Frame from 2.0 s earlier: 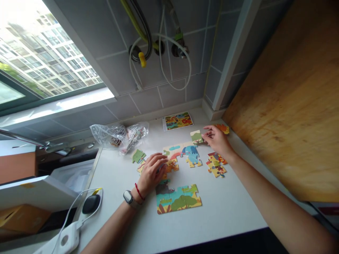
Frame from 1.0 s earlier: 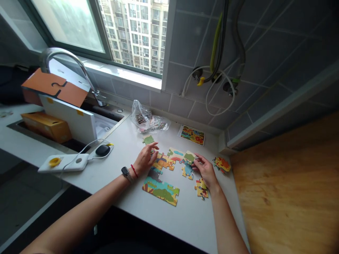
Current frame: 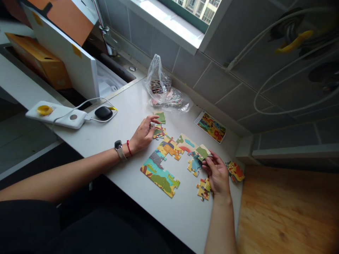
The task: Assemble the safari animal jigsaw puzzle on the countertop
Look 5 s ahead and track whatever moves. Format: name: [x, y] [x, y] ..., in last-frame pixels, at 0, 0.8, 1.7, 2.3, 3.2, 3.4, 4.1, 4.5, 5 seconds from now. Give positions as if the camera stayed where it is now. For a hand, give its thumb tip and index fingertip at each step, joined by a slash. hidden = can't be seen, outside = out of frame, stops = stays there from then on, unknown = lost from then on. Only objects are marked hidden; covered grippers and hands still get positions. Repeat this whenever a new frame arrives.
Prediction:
green treetop puzzle piece: [203, 152] [203, 154] [184, 140] [178, 135] stops
brown branch puzzle piece: [159, 133] [159, 133] hidden hidden hidden hidden [156, 131] [171, 142] [192, 153]
left hand: [154, 128]/[158, 118] [162, 139]/[169, 131] [178, 143]/[182, 141] [172, 135]/[177, 138] [170, 138]/[173, 139] [172, 136]/[177, 133] [155, 138]/[158, 126] [174, 144]/[177, 136] [180, 153]/[190, 143]
right hand: [206, 157]/[208, 152] [206, 158]/[208, 152] [190, 158]/[192, 149] [189, 158]/[188, 153] [187, 159]/[185, 154] [187, 159]/[185, 154] [187, 161]/[183, 158] [191, 162]/[187, 156] [198, 160]/[198, 161]

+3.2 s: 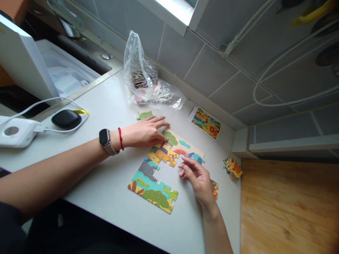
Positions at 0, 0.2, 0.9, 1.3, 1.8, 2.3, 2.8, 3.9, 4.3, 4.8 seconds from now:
brown branch puzzle piece: hidden hidden [145, 134] [165, 149] [191, 159] [219, 159] [212, 159] stops
lion mane and trunk puzzle piece: [215, 188] [215, 188] [215, 188] [215, 188] [215, 188] [215, 188] [215, 188] [197, 162] [179, 161] [177, 162]
left hand: [162, 142]/[166, 141] [164, 138]/[170, 135] [144, 143]/[146, 129] [168, 151]/[170, 140] [176, 161]/[186, 148] [169, 141]/[171, 143] [169, 142]/[169, 143] [167, 145]/[171, 147] [166, 165]/[173, 159] [166, 168]/[170, 166]
right hand: [184, 165]/[182, 158] [184, 166]/[181, 159] [185, 170]/[180, 165] [190, 170]/[184, 163] [198, 167]/[197, 166] [230, 160]/[227, 159] [231, 162]/[227, 155] [205, 162]/[200, 164] [189, 173]/[184, 166] [179, 173]/[181, 157]

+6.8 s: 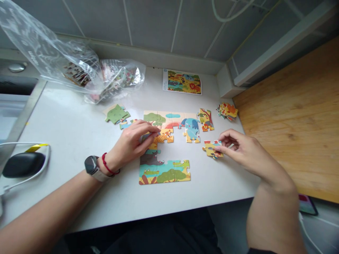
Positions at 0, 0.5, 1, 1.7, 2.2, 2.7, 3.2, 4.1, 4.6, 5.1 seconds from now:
yellow monkey puzzle piece: [213, 149] [180, 151] [179, 152] [178, 150] [180, 151] [181, 151] [181, 150] [178, 136] stops
right hand: [212, 146]/[218, 143] [181, 147]/[185, 142] [182, 148]/[187, 144] [180, 158]/[185, 158] [189, 140]/[191, 143] [184, 159]/[182, 144] [183, 159]/[183, 146] [184, 141]/[178, 134] [183, 140]/[178, 133] [194, 126]/[192, 115]

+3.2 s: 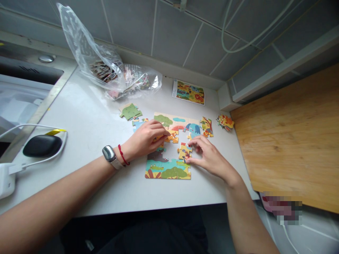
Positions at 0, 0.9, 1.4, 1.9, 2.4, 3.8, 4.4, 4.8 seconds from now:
yellow monkey puzzle piece: [185, 151] [183, 138] stops
orange lion body puzzle piece: [226, 121] [226, 121] [226, 121] [226, 121] [226, 121] [216, 140] [197, 152] [196, 152]
right hand: [186, 159]/[187, 147] [188, 143]/[182, 137] [187, 142]/[182, 135] [198, 131]/[196, 121] [187, 137]/[184, 132] [216, 148]/[214, 134] [200, 161]/[193, 152] [200, 161]/[195, 152]

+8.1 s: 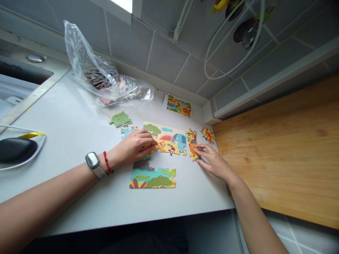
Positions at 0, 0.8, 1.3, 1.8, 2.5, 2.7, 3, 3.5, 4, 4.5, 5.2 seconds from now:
lion mane and trunk puzzle piece: [193, 143] [193, 145] [192, 150] [194, 152] [193, 151] [193, 151] [193, 151] [193, 151] [193, 151] [196, 163] [196, 166]
orange lion body puzzle piece: [195, 153] [195, 155] [193, 163] [194, 166] [195, 167] [195, 167] [195, 167] [195, 167] [195, 166] [198, 180] [198, 185]
red arch yellow puzzle piece: [208, 134] [208, 134] [208, 134] [208, 134] [208, 134] [208, 134] [210, 136] [184, 163] stops
right hand: [198, 158]/[192, 151] [197, 160]/[193, 151] [195, 170]/[194, 160] [192, 174]/[196, 152] [206, 150]/[209, 140] [207, 140]/[210, 132] [209, 142]/[212, 134] [187, 171]/[184, 155] [190, 175]/[191, 154] [194, 189]/[193, 168] [188, 171]/[188, 160]

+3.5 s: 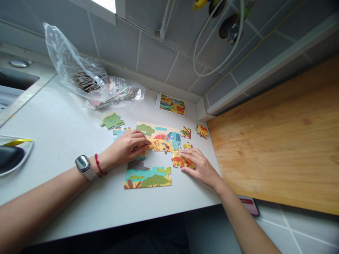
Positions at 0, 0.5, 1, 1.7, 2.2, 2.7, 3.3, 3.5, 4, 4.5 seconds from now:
lion mane and trunk puzzle piece: [188, 147] [188, 149] [192, 160] [191, 163] [191, 162] [190, 161] [189, 162] [189, 162] [187, 162] [186, 160]
orange lion body puzzle piece: [190, 163] [189, 163] [193, 177] [193, 181] [193, 180] [192, 177] [192, 177] [191, 178] [189, 178] [188, 177]
right hand: [182, 168]/[179, 153] [186, 172]/[186, 151] [190, 185]/[189, 164] [183, 168]/[183, 157] [185, 168]/[184, 157] [189, 176]/[191, 160] [186, 169]/[185, 157] [185, 168]/[185, 157] stops

